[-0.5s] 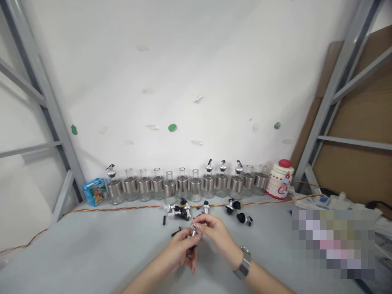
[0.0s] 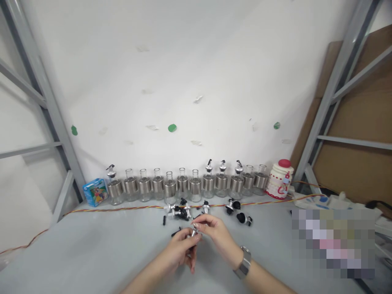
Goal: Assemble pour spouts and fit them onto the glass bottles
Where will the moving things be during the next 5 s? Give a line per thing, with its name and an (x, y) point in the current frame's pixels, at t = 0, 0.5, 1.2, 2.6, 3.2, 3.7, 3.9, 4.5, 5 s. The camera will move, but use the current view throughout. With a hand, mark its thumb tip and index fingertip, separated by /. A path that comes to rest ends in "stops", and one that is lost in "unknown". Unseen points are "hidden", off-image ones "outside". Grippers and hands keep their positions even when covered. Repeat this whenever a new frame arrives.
silver pour spout with black stopper: (193, 234) (191, 234) (190, 231) (179, 231) (177, 231) (180, 233) (180, 232) (186, 230) (184, 235)
small black spout cap: (194, 226) (193, 227) (192, 224) hidden hidden hidden hidden (186, 225) hidden
left hand: (201, 234)/(198, 239) (200, 234)/(196, 237) (198, 229)/(194, 234) (182, 212)/(185, 229) (179, 209)/(183, 228) (180, 212)/(186, 231) (178, 212)/(185, 230) (195, 226)/(193, 233) (201, 235)/(197, 233)
right hand: (195, 224)/(195, 223) (196, 226)/(193, 227) (200, 219)/(191, 218) (198, 225)/(191, 218) (198, 226)/(191, 222) (199, 224)/(193, 223) (202, 223)/(195, 224) (200, 217)/(198, 222) (197, 225)/(196, 231)

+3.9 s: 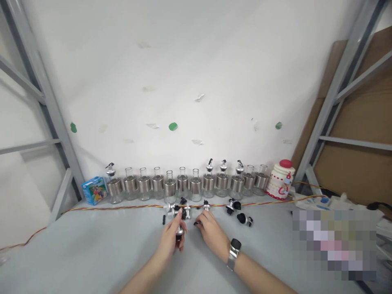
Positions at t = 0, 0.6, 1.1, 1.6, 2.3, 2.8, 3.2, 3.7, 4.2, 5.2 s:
silver pour spout with black stopper: (179, 232) (186, 230) (184, 235) (186, 238) (187, 230) (184, 222) (189, 234) (189, 236) (188, 237) (189, 240)
black spout lever: (197, 223) (202, 221) (197, 227) (195, 232) (201, 225) (198, 230) (197, 232) stops
left hand: (178, 211)/(185, 230) (196, 226)/(193, 233) (201, 235)/(197, 233) (194, 236)/(192, 241) (197, 228)/(194, 229) (188, 216)/(188, 223) (191, 222)/(194, 230) (199, 238)/(194, 239) (195, 235)/(192, 240) (192, 223)/(194, 234)
right hand: (202, 223)/(195, 224) (200, 217)/(199, 221) (197, 225)/(196, 231) (193, 222)/(194, 228) (201, 214)/(202, 212) (199, 218)/(204, 217) (200, 221)/(204, 221) (199, 221)/(202, 221) (199, 222)/(201, 222) (198, 227)/(200, 236)

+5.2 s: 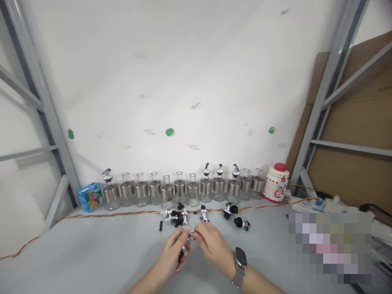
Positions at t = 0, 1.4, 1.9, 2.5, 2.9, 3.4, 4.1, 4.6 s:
silver pour spout with black stopper: (185, 245) (184, 244) (183, 246) (182, 244) (183, 244) (187, 239) (202, 223) (210, 213)
left hand: (188, 228)/(190, 239) (187, 228)/(190, 238) (186, 228)/(188, 242) (184, 225)/(190, 240) (186, 225)/(184, 245) (183, 225)/(192, 244) (164, 214)/(166, 212) (164, 214)/(167, 213)
right hand: (194, 232)/(196, 241) (193, 230)/(197, 240) (192, 232)/(194, 249) (200, 221)/(198, 257) (197, 223)/(192, 262) (192, 220)/(192, 246) (216, 210)/(216, 208) (208, 209)/(209, 210)

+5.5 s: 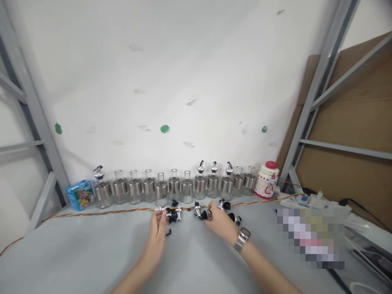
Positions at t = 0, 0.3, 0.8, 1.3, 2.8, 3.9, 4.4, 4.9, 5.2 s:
silver pour spout with black stopper: (206, 215) (213, 204) (209, 207) stops
silver pour spout body: (179, 213) (179, 213) (179, 213) (182, 217) (187, 224) (186, 223) (186, 216) (185, 226) (183, 230)
black ribbed stopper: (173, 216) (173, 216) (173, 216) (173, 216) (174, 216) (161, 207) (170, 216) (177, 223) (177, 227)
left hand: (164, 215)/(166, 214) (165, 214)/(165, 212) (158, 217)/(160, 210) (163, 221)/(166, 208) (173, 224)/(179, 222) (161, 208)/(162, 203) (171, 216)/(171, 210) (177, 220)/(179, 216) (178, 223)/(178, 227)
right hand: (208, 217)/(209, 208) (215, 204)/(217, 191) (193, 216)/(187, 207) (185, 221)/(182, 217) (186, 228)/(185, 222) (185, 225)/(186, 219) (186, 223)/(185, 222) (188, 232)/(185, 238) (186, 236)/(185, 242)

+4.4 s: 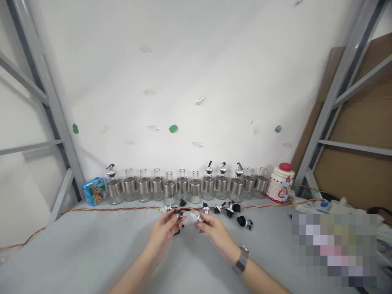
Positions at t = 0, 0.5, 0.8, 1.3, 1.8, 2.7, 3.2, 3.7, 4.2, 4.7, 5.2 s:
silver pour spout body: (195, 216) (194, 226) (192, 230) (188, 233) (187, 236) (188, 236) (188, 242) (187, 242) (186, 235) (186, 236) (185, 238)
black ribbed stopper: (179, 216) (186, 222) (186, 226) (182, 232) (180, 236) (182, 237) (184, 242) (184, 242) (181, 235) stops
left hand: (180, 215)/(179, 210) (185, 220)/(188, 216) (187, 222)/(186, 226) (184, 219)/(184, 228) (181, 216)/(180, 235) unknown
right hand: (195, 224)/(194, 222) (196, 232)/(194, 238) (194, 236)/(193, 242) (189, 240)/(190, 243) (192, 239)/(189, 244) (194, 242)/(191, 249) (198, 248)/(189, 253) (195, 243)/(190, 253) (191, 243)/(188, 244) (190, 234)/(191, 248) (190, 243)/(190, 255)

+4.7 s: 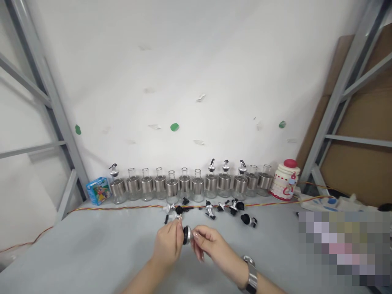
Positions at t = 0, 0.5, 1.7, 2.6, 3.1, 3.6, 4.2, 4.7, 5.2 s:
silver pour spout body: (190, 234) (189, 237) (189, 235) (199, 222) (191, 225) (183, 213) (182, 213) (183, 215) (185, 216)
black ribbed stopper: (185, 235) (185, 234) (185, 235) (193, 220) (186, 225) (176, 214) (175, 216) stops
small black spout cap: (190, 207) (190, 207) (190, 207) (190, 207) (190, 207) (190, 207) (190, 207) (195, 209) (200, 216)
left hand: (180, 226)/(185, 234) (185, 218)/(185, 238) (184, 220)/(185, 243) (170, 207)/(172, 204) (187, 230)/(194, 215) (184, 216)/(181, 208) (184, 217)/(182, 208) (185, 218)/(183, 210) (186, 220)/(184, 211)
right hand: (193, 232)/(195, 246) (193, 241)/(194, 253) (194, 229)/(194, 247) (201, 216)/(199, 228) (196, 223)/(196, 232) (202, 205)/(200, 207) (203, 209)/(199, 209) (197, 214)/(197, 214) (204, 215)/(202, 217)

